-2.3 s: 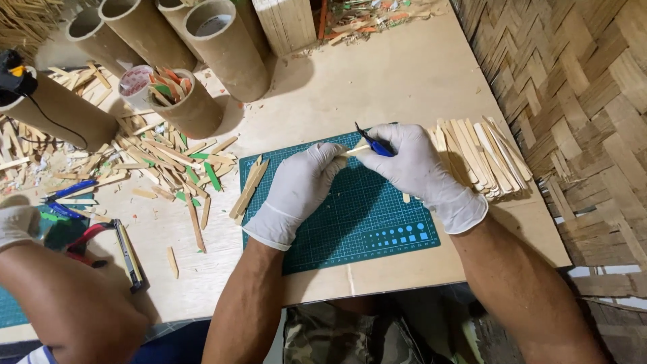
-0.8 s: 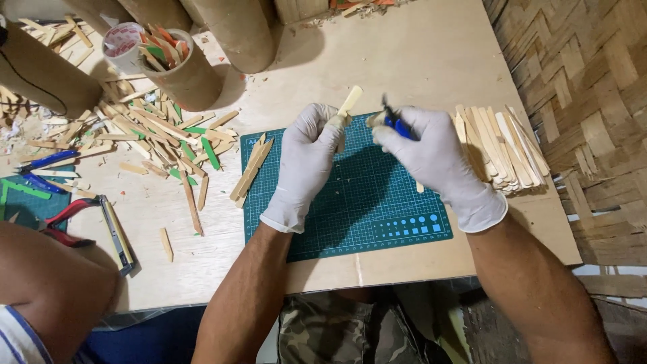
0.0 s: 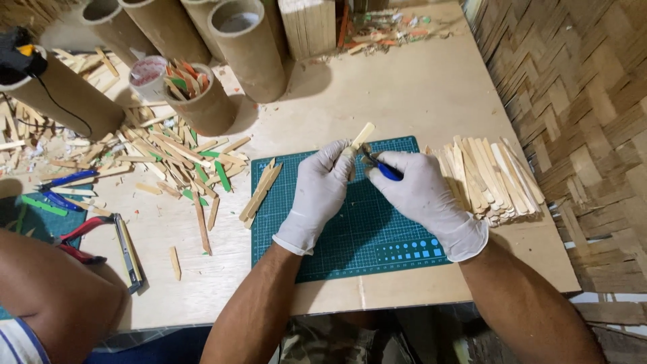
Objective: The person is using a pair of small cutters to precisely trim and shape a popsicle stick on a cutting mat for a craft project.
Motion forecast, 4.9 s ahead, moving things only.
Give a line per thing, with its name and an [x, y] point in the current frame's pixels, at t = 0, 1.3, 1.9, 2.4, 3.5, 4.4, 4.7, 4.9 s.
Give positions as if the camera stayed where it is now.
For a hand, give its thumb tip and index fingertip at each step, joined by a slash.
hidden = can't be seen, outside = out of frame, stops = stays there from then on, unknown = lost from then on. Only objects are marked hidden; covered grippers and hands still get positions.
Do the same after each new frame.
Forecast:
blue-handled cutters: [385, 169] [381, 169] [379, 167] [379, 165] [385, 170] [395, 168] stops
wooden popsicle stick: [354, 146] [357, 147] [357, 147] [358, 148] [344, 138] [360, 161] stops
left hand: [354, 151]/[362, 146] [363, 153]/[369, 149] [358, 153]/[364, 150] [358, 155]/[366, 152] [344, 146]/[351, 156] [352, 164]/[364, 157] stops
right hand: [368, 165]/[371, 173] [363, 169]/[375, 183] [364, 170]/[378, 179] [371, 163]/[382, 176] [372, 187]/[377, 196] [384, 184]/[379, 167] stops

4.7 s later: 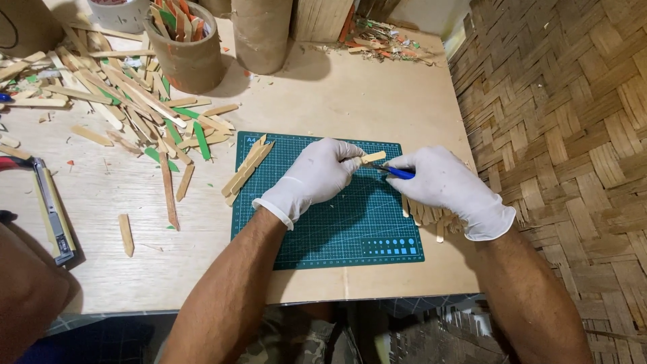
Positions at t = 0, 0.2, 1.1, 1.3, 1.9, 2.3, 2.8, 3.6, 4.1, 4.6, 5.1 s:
blue-handled cutters: [396, 172] [396, 171] [394, 175] [394, 175] [393, 173] [392, 171] [393, 173] [395, 173] [400, 179] [404, 182] [412, 183]
wooden popsicle stick: [364, 160] [362, 159] [362, 162] [362, 163] [361, 163] [361, 162] [361, 165] [365, 166] [371, 170] stops
left hand: [357, 160]/[364, 154] [356, 160]/[363, 154] [357, 165]/[364, 159] [357, 165]/[365, 159] [356, 167]/[363, 160] [355, 166]/[362, 159] [354, 167]/[363, 163] [360, 168]/[367, 162] [367, 174]/[374, 169] [368, 175]/[372, 178] [367, 175]/[373, 175]
right hand: [388, 183]/[380, 167] [385, 185]/[378, 169] [384, 187]/[375, 170] [385, 186]/[375, 170] [379, 185]/[373, 168] [382, 186]/[375, 168] [385, 185]/[377, 169] [382, 180]/[395, 180] [394, 187]/[394, 177] [397, 192]/[393, 175] [402, 192]/[399, 173]

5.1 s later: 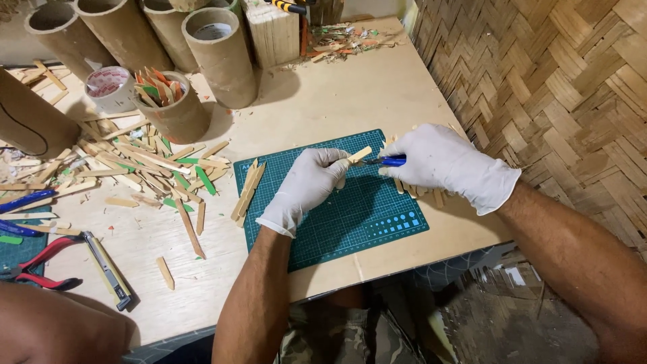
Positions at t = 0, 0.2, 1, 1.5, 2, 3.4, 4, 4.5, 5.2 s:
blue-handled cutters: [390, 161] [390, 161] [385, 158] [387, 161] [401, 129] [376, 118] [389, 116] [354, 146] [355, 148]
wooden popsicle stick: [352, 160] [351, 159] [351, 160] [352, 161] [346, 148] [341, 147] [353, 144] [330, 106] [341, 115]
left hand: [349, 166]/[356, 164] [348, 166]/[355, 162] [347, 168]/[355, 165] [350, 168]/[357, 164] [342, 155]/[349, 159] [332, 142]/[339, 146] [342, 158]/[341, 159] [320, 133]/[326, 140] [328, 139]/[333, 142]
right hand: [382, 172]/[378, 155] [383, 175]/[378, 157] [379, 169]/[380, 158] [382, 169]/[383, 157] [377, 149]/[376, 129] [350, 131]/[365, 136] [365, 131]/[381, 133] [341, 149]/[344, 159] [342, 151]/[343, 155]

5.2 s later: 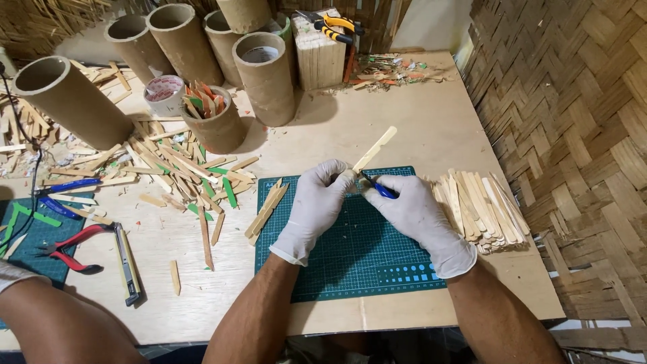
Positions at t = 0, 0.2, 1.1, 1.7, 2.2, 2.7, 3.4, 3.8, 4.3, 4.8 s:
blue-handled cutters: [381, 188] [380, 189] [377, 191] [374, 192] [375, 191] [435, 153] [430, 158] [399, 172] [411, 160] [417, 165]
wooden popsicle stick: [372, 152] [370, 150] [369, 148] [368, 149] [367, 147] [385, 167] [374, 160] [353, 164] [366, 172] [387, 190]
left hand: [355, 175]/[359, 178] [355, 175]/[359, 177] [353, 174]/[357, 179] [355, 174]/[358, 178] [352, 171]/[354, 177] [361, 183]/[362, 188] [376, 178]/[369, 169] [368, 165]/[372, 177] [373, 180]/[379, 188] [384, 205]/[391, 207]
right hand: [367, 189]/[368, 193] [366, 190]/[367, 191] [363, 187]/[365, 202] [366, 184]/[379, 208] [365, 187]/[367, 192] [398, 151]/[412, 162] [401, 152]/[406, 157] [374, 164]/[376, 168] [381, 160]/[388, 169] [387, 174]/[391, 174]

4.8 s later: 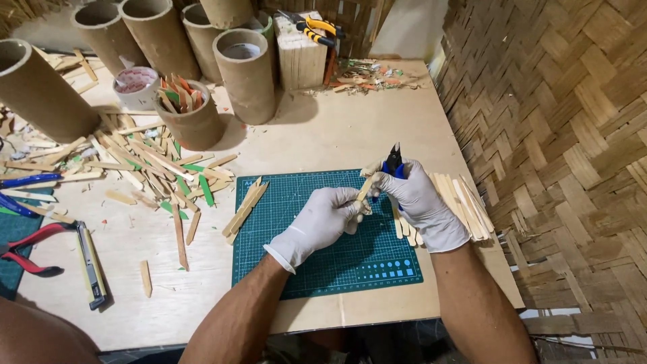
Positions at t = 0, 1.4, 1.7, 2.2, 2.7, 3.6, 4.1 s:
blue-handled cutters: [393, 167] [411, 158] [405, 158] [360, 188] stops
wooden popsicle stick: [365, 190] [365, 173] [364, 175] [345, 153] [344, 151] [349, 155] [349, 157]
left hand: [362, 205]/[368, 208] [355, 184]/[355, 181] [352, 188]/[355, 191] [336, 170]/[339, 182] [335, 168]/[339, 177] [337, 173]/[342, 179] [339, 176]/[344, 180]
right hand: [365, 175]/[369, 175] [379, 157]/[386, 163] [377, 159]/[385, 168] [347, 183]/[348, 196] [351, 179]/[351, 193] [349, 182]/[351, 195] [348, 181]/[357, 202]

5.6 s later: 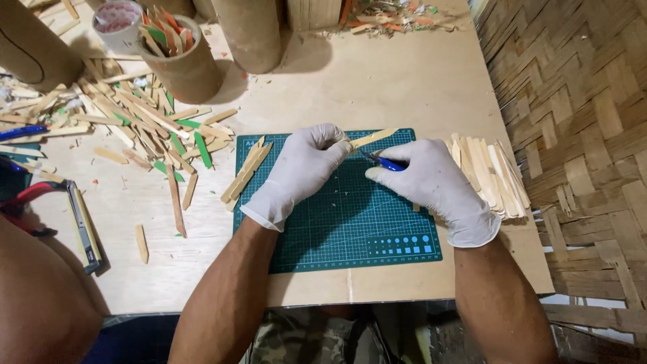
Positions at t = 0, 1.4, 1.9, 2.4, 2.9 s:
right hand: [372, 175]/[372, 159] [375, 179]/[378, 174] [364, 168]/[383, 158] [367, 172]/[383, 168] [366, 167]/[385, 169]

